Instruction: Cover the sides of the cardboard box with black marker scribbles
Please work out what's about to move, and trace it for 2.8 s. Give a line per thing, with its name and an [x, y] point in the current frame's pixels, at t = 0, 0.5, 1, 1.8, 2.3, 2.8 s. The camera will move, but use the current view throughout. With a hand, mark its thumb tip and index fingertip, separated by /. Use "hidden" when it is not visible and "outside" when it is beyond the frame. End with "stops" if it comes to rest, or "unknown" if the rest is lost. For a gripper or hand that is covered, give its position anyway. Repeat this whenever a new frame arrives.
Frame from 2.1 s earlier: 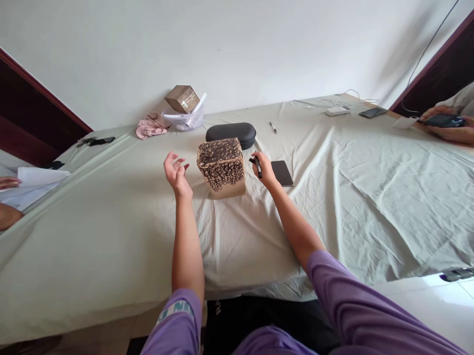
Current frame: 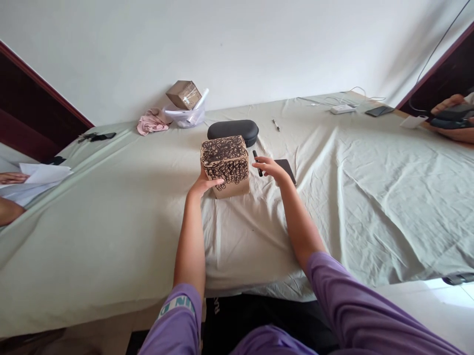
cardboard box with black scribbles: [226, 166] [219, 153] [224, 150] [239, 153] [240, 163] [250, 150]
left hand: [225, 181]/[212, 155] [220, 182]/[195, 143] [225, 186]/[193, 138] [216, 195]/[166, 132] [216, 196]/[205, 145] [218, 195]/[197, 141]
right hand: [253, 165]/[254, 160] [253, 179]/[249, 152] [242, 180]/[253, 118] [272, 187]/[295, 95] [253, 196]/[263, 114] [268, 186]/[293, 100]

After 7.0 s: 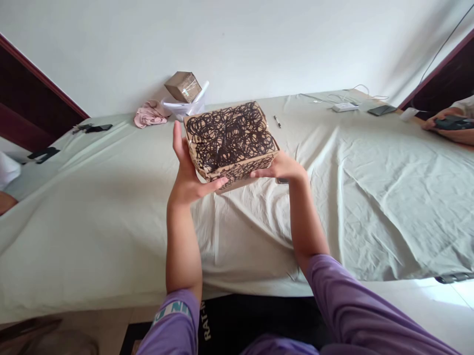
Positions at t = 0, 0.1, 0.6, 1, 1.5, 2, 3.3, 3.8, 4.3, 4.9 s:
cardboard box with black scribbles: [231, 144] [225, 149] [232, 167] [231, 167] [226, 167] [231, 175] [222, 160] stops
black marker: hidden [262, 169] [263, 157] [267, 157] [272, 171] [280, 147] [259, 162] [254, 166] [264, 158] [279, 150]
black marker cap: hidden hidden [259, 151] [263, 151] [253, 166] [253, 166] [253, 166] [250, 157] [243, 138] [220, 151]

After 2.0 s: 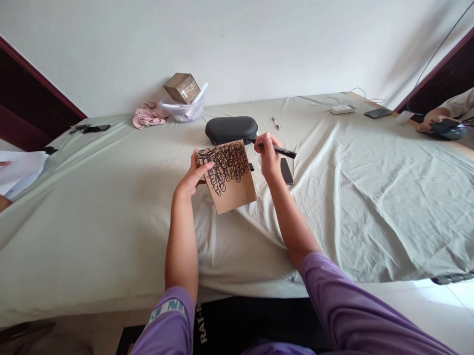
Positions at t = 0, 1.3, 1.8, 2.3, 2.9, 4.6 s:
cardboard box with black scribbles: [228, 177] [219, 161] [222, 161] [222, 161] [222, 161] [222, 153]
black marker: [276, 149] [256, 163] [252, 167] [260, 160] [275, 151] [250, 171]
black marker cap: [252, 167] [252, 167] [248, 158] [239, 140] [215, 152] hidden
left hand: [215, 162]/[198, 148] [215, 173]/[188, 140] [197, 154]/[165, 130] [202, 154]/[205, 153] [207, 153]/[205, 154] [225, 172]/[217, 160]
right hand: [258, 134]/[254, 144] [252, 165]/[253, 157] [252, 167]/[249, 159] [246, 145]/[241, 139] [259, 135]/[244, 140] [241, 181]/[242, 143]

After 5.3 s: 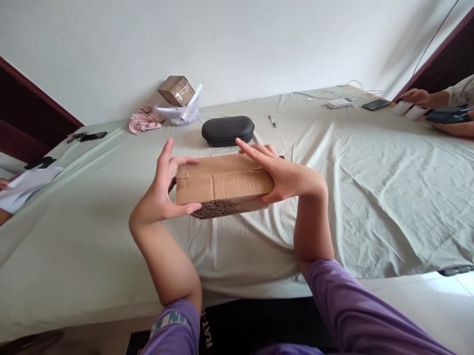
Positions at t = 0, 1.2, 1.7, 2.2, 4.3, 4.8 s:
cardboard box with black scribbles: [224, 184] [225, 144] [211, 191] [198, 140] [229, 159] [219, 151]
left hand: [201, 210]/[169, 141] [209, 197]/[195, 160] unknown
right hand: [256, 204]/[235, 138] [257, 188]/[263, 99] [247, 206]/[224, 139] [263, 174]/[266, 102] unknown

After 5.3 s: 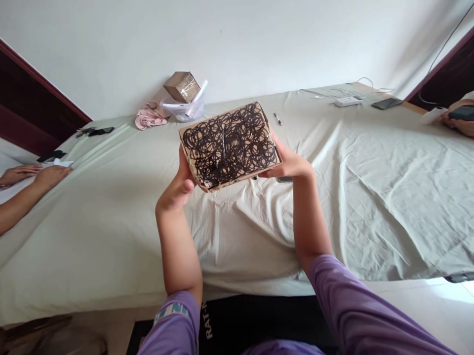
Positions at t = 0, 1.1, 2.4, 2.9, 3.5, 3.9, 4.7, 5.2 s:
cardboard box with black scribbles: [230, 146] [224, 168] [227, 177] [225, 178] [217, 174] [217, 172] [216, 171] [213, 171]
black marker: hidden [254, 172] hidden [264, 157] [245, 172] [240, 173] [245, 167] [249, 170]
left hand: [199, 187]/[200, 137] [213, 175]/[195, 137] [209, 157]/[198, 149] [201, 153]/[194, 152] [192, 151]/[184, 149] [199, 153]/[184, 148] [198, 154]/[186, 149] [198, 161]/[186, 144]
right hand: [257, 179]/[244, 123] [247, 172]/[245, 149] [257, 170]/[260, 156] [260, 150]/[255, 149] [225, 169]/[226, 172] [223, 173]/[226, 175] [225, 162]/[227, 166] [246, 170]/[242, 165]

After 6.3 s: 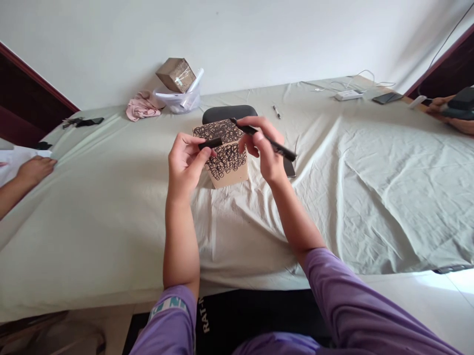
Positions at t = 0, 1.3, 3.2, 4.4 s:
cardboard box with black scribbles: [223, 153] [223, 153] [212, 130] [231, 152]
black marker: [267, 141] [283, 125] [256, 170] hidden
black marker cap: [210, 144] [273, 113] hidden hidden
left hand: [211, 148]/[202, 146] [192, 149]/[174, 125] [209, 193]/[132, 108] [215, 189]/[190, 127]
right hand: [248, 131]/[233, 128] [269, 126]/[271, 122] [249, 174]/[244, 110] [253, 182]/[248, 99]

